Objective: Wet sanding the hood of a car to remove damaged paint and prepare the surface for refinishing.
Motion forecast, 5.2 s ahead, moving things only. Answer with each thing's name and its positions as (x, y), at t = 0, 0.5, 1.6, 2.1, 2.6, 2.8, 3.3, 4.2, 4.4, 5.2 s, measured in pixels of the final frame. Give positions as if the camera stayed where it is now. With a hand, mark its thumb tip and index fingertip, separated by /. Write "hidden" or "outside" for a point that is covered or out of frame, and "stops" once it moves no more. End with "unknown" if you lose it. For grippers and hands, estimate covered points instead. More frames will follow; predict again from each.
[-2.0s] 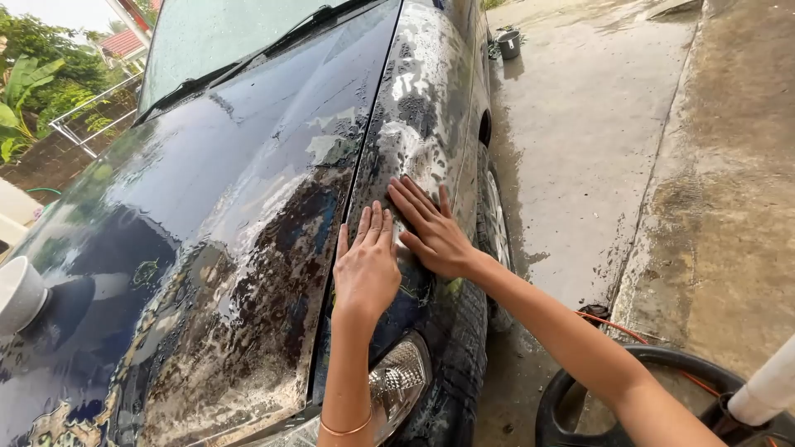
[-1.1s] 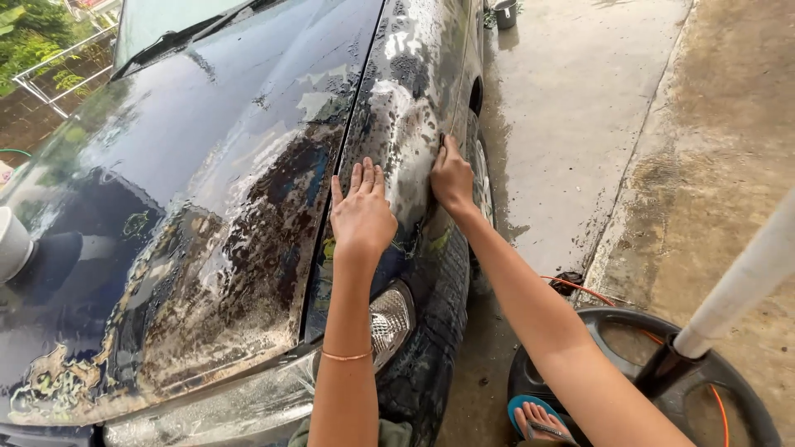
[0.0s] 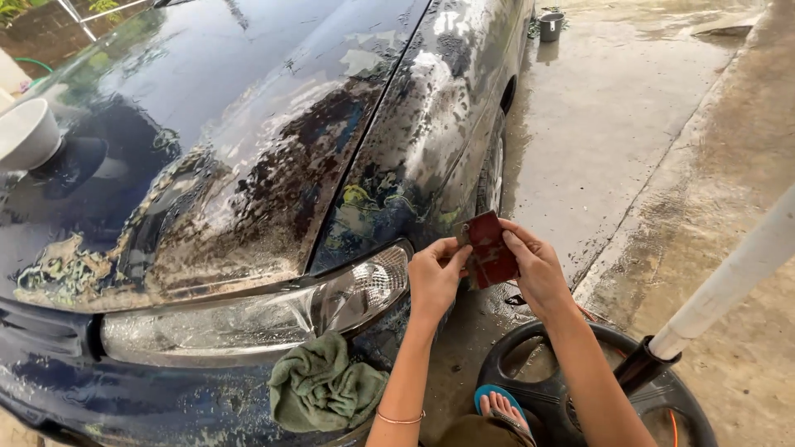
dark red sandpaper: (489, 248) (457, 253) (394, 136) (306, 168) (208, 138) (180, 130) (174, 129) (326, 24) (374, 29) (433, 76)
white bowl: (25, 135) (25, 135) (25, 135) (25, 135) (25, 135) (25, 135) (31, 142) (186, 68) (250, 49) (290, 69)
left hand: (470, 248)/(468, 243) (439, 254)/(436, 249) (384, 238)/(375, 217) (297, 221)/(280, 197) (142, 106)/(140, 104) (129, 112)/(128, 115) (33, 139)/(48, 157) (167, 76)/(188, 84) (231, 68)/(250, 73) (275, 86)/(277, 100)
right hand: (508, 234)/(495, 223) (494, 237)/(500, 225) (366, 160)/(375, 117) (296, 217)/(281, 166) (207, 182)/(188, 156) (189, 168)/(154, 146) (182, 170)/(143, 143) (340, 5)/outside (382, 3)/(367, 10) (441, 50)/(436, 64)

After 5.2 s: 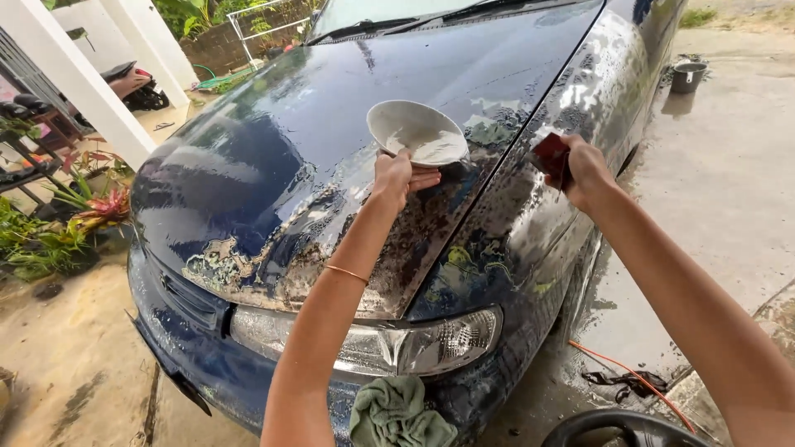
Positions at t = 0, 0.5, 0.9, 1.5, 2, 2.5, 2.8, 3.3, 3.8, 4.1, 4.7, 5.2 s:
dark red sandpaper: (551, 159) (502, 181) (547, 134) (547, 176) hidden hidden hidden (520, 169) (410, 118) (392, 121) (365, 126) (332, 124)
white bowl: (416, 133) (443, 123) (454, 125) (466, 124) (441, 123) (437, 134) (437, 139) (426, 155) (406, 167) (388, 162) (311, 166) (243, 152)
left hand: (404, 152)/(401, 160) (434, 141)/(433, 149) (437, 146)/(434, 150) (445, 143)/(438, 141) (425, 144)/(429, 147) (422, 159)/(432, 163) (419, 164)/(431, 174) (407, 183)/(416, 190) (386, 194)/(390, 189) (367, 190)/(371, 185) (290, 188)/(296, 197) (239, 177)/(245, 179)
right hand: (564, 138)/(556, 148) (488, 198)/(483, 170) (524, 137)/(535, 118) (529, 179)/(546, 156) (504, 184)/(503, 158) (499, 232)/(485, 206) (537, 197)/(531, 167) (521, 180)/(514, 164) (420, 120)/(422, 115) (375, 183)/(383, 188) (375, 114)/(377, 117) (351, 109)/(351, 111)

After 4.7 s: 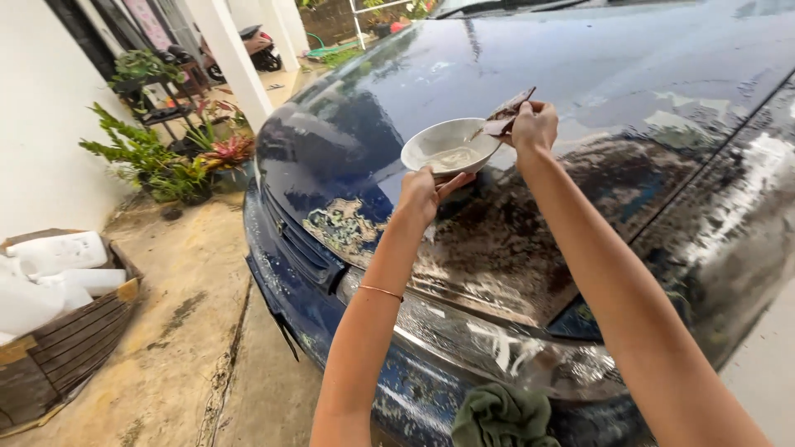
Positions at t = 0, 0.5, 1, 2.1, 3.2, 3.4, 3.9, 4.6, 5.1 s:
dark red sandpaper: (511, 114) (475, 107) (451, 113) (716, 272) outside (767, 239) (740, 279) (716, 240) (706, 233)
white bowl: (451, 148) (378, 123) (365, 118) stops
left hand: (425, 167)/(422, 177) (368, 146)/(370, 149) (349, 136)/(355, 146) (654, 223)/(663, 195) (647, 223)/(658, 195) (645, 221)/(657, 193) (649, 221)/(657, 192) (647, 227)/(659, 202) (647, 235)/(663, 204)
right hand: (527, 103)/(527, 106) (501, 93)/(499, 96) (470, 97)/(471, 100) (735, 297)/(735, 255) (770, 219)/outside (718, 246)/(771, 218) (697, 288)/(740, 255) (672, 271)/(700, 217) (662, 282)/(673, 215)

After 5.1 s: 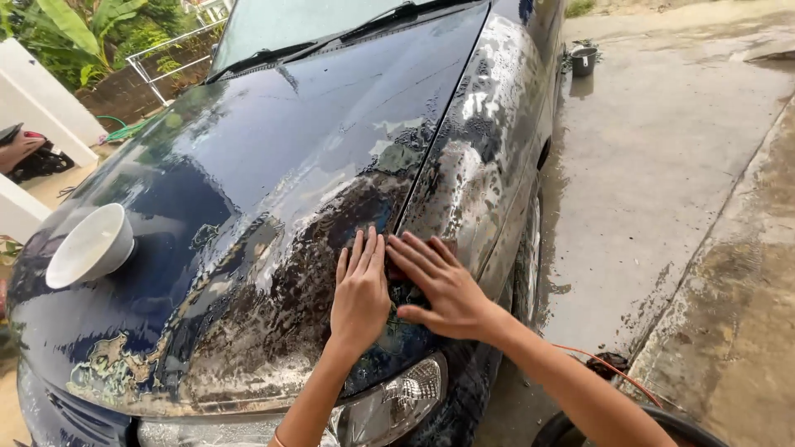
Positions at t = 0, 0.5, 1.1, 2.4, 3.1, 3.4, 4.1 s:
dark red sandpaper: (407, 257) hidden hidden hidden hidden hidden (432, 210)
left hand: (379, 269)/(382, 237) (367, 264)/(375, 234) (360, 265)/(371, 231) (359, 262)/(371, 228) (359, 261)/(372, 226) (360, 265)/(372, 231) (345, 376)/(334, 342)
right hand: (390, 317)/(382, 250) (381, 312)/(378, 241) (388, 266)/(393, 216) (390, 252)/(398, 204) (385, 287)/(394, 222) (421, 192)/(413, 172) (421, 223)/(434, 192)

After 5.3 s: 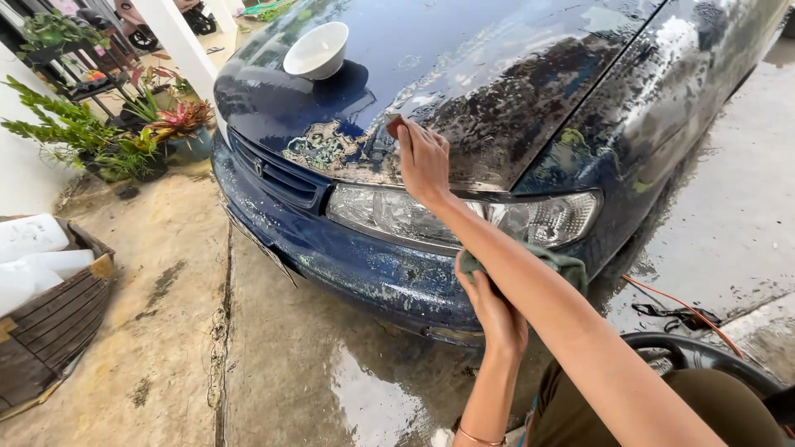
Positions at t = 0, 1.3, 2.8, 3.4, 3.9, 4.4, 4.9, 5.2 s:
dark red sandpaper: (397, 128) (679, 150) (618, 115) (621, 136) (621, 138) (616, 140) (594, 150) (548, 161)
green cloth: (528, 271) (544, 139) (520, 148) (548, 176) (547, 205) (533, 185) (459, 189) (486, 213)
left hand: (475, 272)/(464, 248) (562, 145)/(560, 120) (549, 153)/(552, 137) (575, 183)/(587, 161) (573, 218)/(600, 199) (545, 190)/(547, 164) (453, 184)/(453, 178) (504, 211)/(508, 204)
right hand: (399, 131)/(398, 119) (727, 126)/(699, 130) (600, 125)/(616, 93) (597, 153)/(614, 118) (603, 155)/(612, 122) (606, 157)/(609, 126) (588, 170)/(594, 136) (531, 193)/(535, 150)

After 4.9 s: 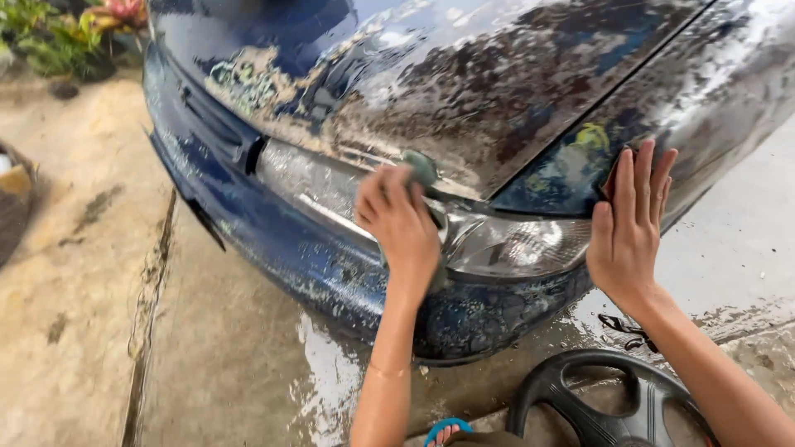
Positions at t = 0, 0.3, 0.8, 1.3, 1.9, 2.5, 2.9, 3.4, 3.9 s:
dark red sandpaper: (621, 178) (550, 182) (539, 183) (533, 189) (546, 190) stops
green cloth: (412, 199) (448, 236) (373, 234) (309, 191) (337, 198) (326, 189) (321, 187) (322, 185) (322, 203)
left hand: (410, 185)/(412, 176) (473, 236)/(479, 230) (381, 224)/(377, 215) (305, 183)/(307, 175) (330, 172)/(327, 174) (314, 166)/(301, 162) (315, 168)/(307, 162) (316, 169)/(308, 162) (303, 181)/(310, 160)
right hand: (603, 204)/(627, 155) (515, 222)/(535, 160) (501, 232)/(517, 165) (512, 216)/(501, 178) stops

